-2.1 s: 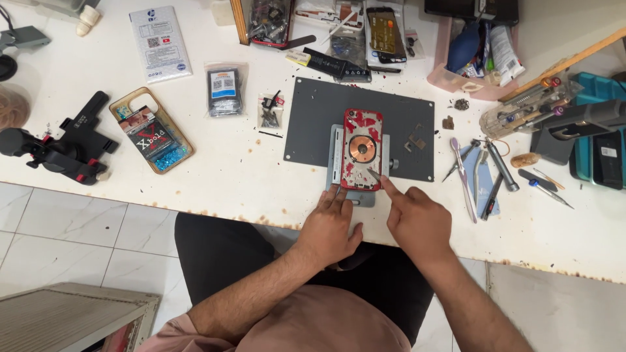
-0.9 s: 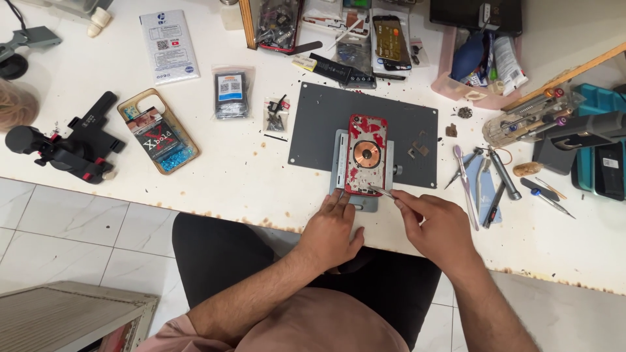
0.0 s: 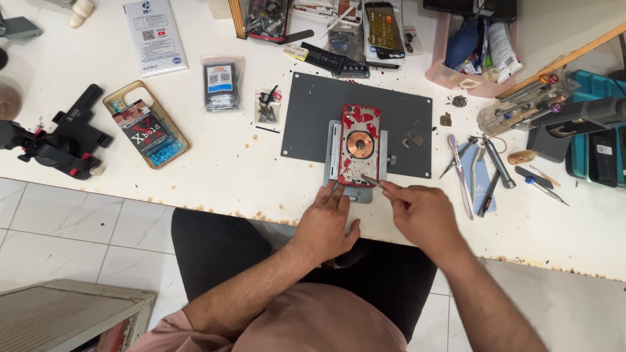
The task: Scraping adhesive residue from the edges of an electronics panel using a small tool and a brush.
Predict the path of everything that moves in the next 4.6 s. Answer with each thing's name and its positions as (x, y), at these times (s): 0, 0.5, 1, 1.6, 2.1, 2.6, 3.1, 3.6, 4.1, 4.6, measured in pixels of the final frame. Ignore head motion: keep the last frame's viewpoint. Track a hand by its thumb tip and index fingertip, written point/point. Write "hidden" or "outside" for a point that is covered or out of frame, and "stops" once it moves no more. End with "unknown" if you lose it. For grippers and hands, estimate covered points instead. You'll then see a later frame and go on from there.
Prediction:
right hand: (386, 193)/(384, 189) (396, 191)/(390, 182) (392, 189)/(386, 182) (392, 192)/(386, 184) (390, 189)/(385, 182) (395, 188)/(391, 181) (393, 191)/(387, 185) (394, 191)/(385, 183) (390, 190)/(386, 184) (394, 182)/(389, 178)

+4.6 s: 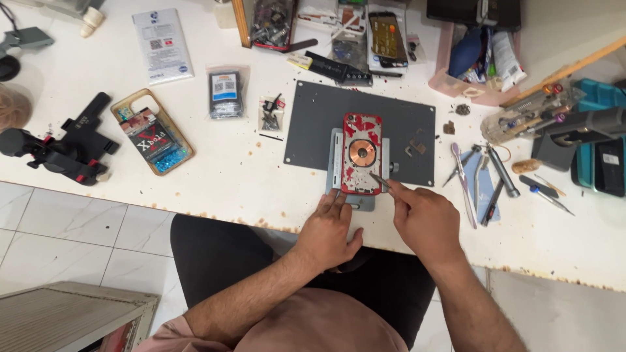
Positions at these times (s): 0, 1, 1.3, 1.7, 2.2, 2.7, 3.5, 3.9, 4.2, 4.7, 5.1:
metal scalpel: (384, 183) (379, 192) (378, 191) (378, 192) (377, 192) (378, 192) (409, 186) (427, 195) (419, 193) (431, 224) (427, 212)
left hand: (361, 230)/(346, 209) (361, 231)/(347, 208) (361, 231)/(347, 208) (361, 230)/(346, 208) (362, 231)/(347, 207) (361, 230)/(347, 208) (360, 230)/(345, 209) (361, 230)/(344, 208) (361, 232)/(345, 207) (354, 229)/(342, 210) (312, 189)/(307, 188)
right hand: (396, 191)/(392, 186) (390, 200)/(385, 195) (391, 205)/(385, 198) (390, 207)/(384, 198) (389, 206)/(382, 196) (391, 205)/(384, 196) (418, 198)/(414, 195) (433, 204)/(432, 199) (422, 198)/(422, 191) (433, 230)/(433, 223) (423, 222)/(429, 215)

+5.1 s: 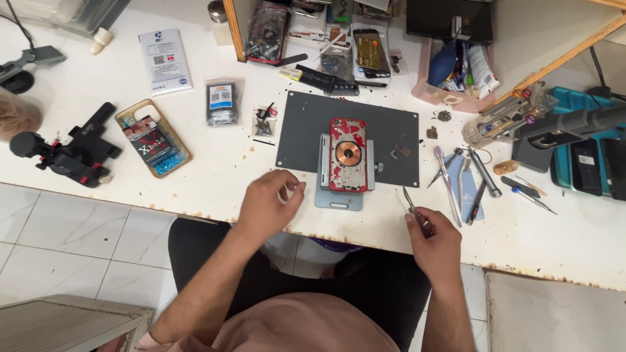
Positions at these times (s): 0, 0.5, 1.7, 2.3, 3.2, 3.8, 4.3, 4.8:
metal scalpel: (413, 208) (438, 210) (360, 188) (365, 187) (359, 189) (367, 175) (378, 176) (362, 191)
left hand: (301, 186)/(297, 185) (218, 156)/(268, 130) (322, 181)/(318, 167) (324, 182)/(321, 169) stops
right hand: (409, 218)/(415, 211) (446, 180)/(441, 190) (373, 200)/(369, 191) (381, 202)/(372, 190) (376, 207)/(364, 194) (377, 183)/(373, 174) (390, 189)/(387, 181) (376, 202)/(372, 193)

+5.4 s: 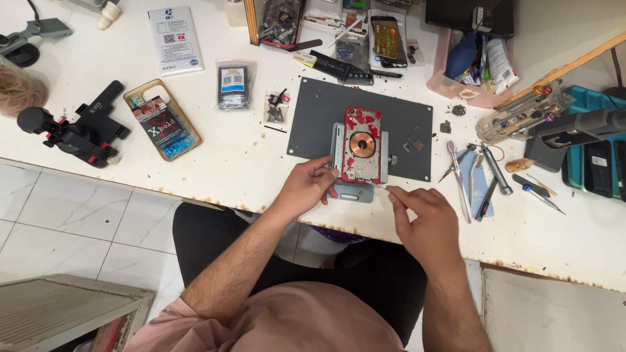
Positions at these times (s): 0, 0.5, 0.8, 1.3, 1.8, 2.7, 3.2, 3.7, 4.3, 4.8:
red phone clamped in grey holder: (362, 148) (361, 147) (361, 147) (360, 147) (360, 147) (360, 148) (361, 147) (361, 147) (362, 148) (375, 156)
metal scalpel: (385, 191) (385, 193) (385, 197) (433, 189) (431, 188) (433, 185) (420, 188) (424, 183) (404, 157) (406, 178)
left hand: (334, 175)/(333, 162) (334, 174)/(333, 161) (334, 173)/(333, 160) (327, 166)/(321, 154) (323, 164)/(316, 149) (336, 165)/(329, 145) (335, 164)/(329, 145) (334, 164)/(329, 151) (335, 157)/(333, 147) (349, 141)/(354, 135)
right hand: (393, 197)/(390, 189) (391, 200)/(389, 192) (387, 202)/(385, 192) (435, 200)/(438, 189) (433, 199)/(435, 188) (436, 198)/(437, 184) (426, 201)/(427, 191) (428, 197)/(428, 190) (392, 165)/(385, 169) (391, 187)/(391, 186)

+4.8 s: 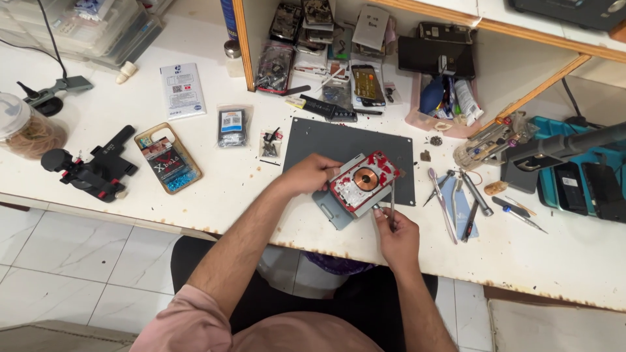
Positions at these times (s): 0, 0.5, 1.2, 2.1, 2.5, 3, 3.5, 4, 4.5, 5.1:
metal scalpel: (392, 202) (393, 199) (372, 203) (358, 186) (356, 185) (355, 184) (354, 182) (418, 189) (418, 215) (422, 223)
left hand: (338, 170)/(342, 165) (331, 187)/(320, 188) (358, 204)/(358, 218) (351, 199)/(345, 212) (350, 200)/(343, 214) (350, 199)/(343, 214) (349, 199)/(345, 213) (320, 215)/(318, 209) (269, 205)/(252, 190) (266, 198)/(254, 185)
right hand: (379, 212)/(379, 211) (397, 212)/(384, 208) (382, 212)/(376, 200) (372, 197)/(367, 189) (375, 200)/(367, 191) (373, 205)/(362, 191) (376, 206)/(362, 188) (429, 207)/(428, 200) (417, 228)/(420, 219) (603, 151)/outside

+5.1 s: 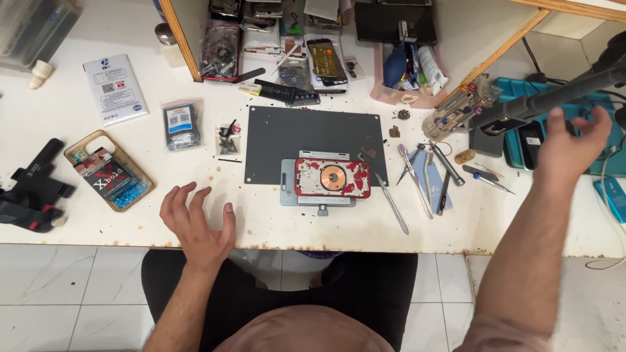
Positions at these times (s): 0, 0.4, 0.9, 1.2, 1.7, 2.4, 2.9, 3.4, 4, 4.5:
small amber needle-tip bottle: (465, 156) (467, 156) (446, 138) (360, 154) (345, 153) (333, 157) (332, 158) stops
right hand: (561, 109)/(596, 109) (467, 150)/(491, 140) (441, 137)/(447, 129) (366, 159)/(365, 142) (352, 155)/(349, 142) (335, 152)/(334, 156) stops

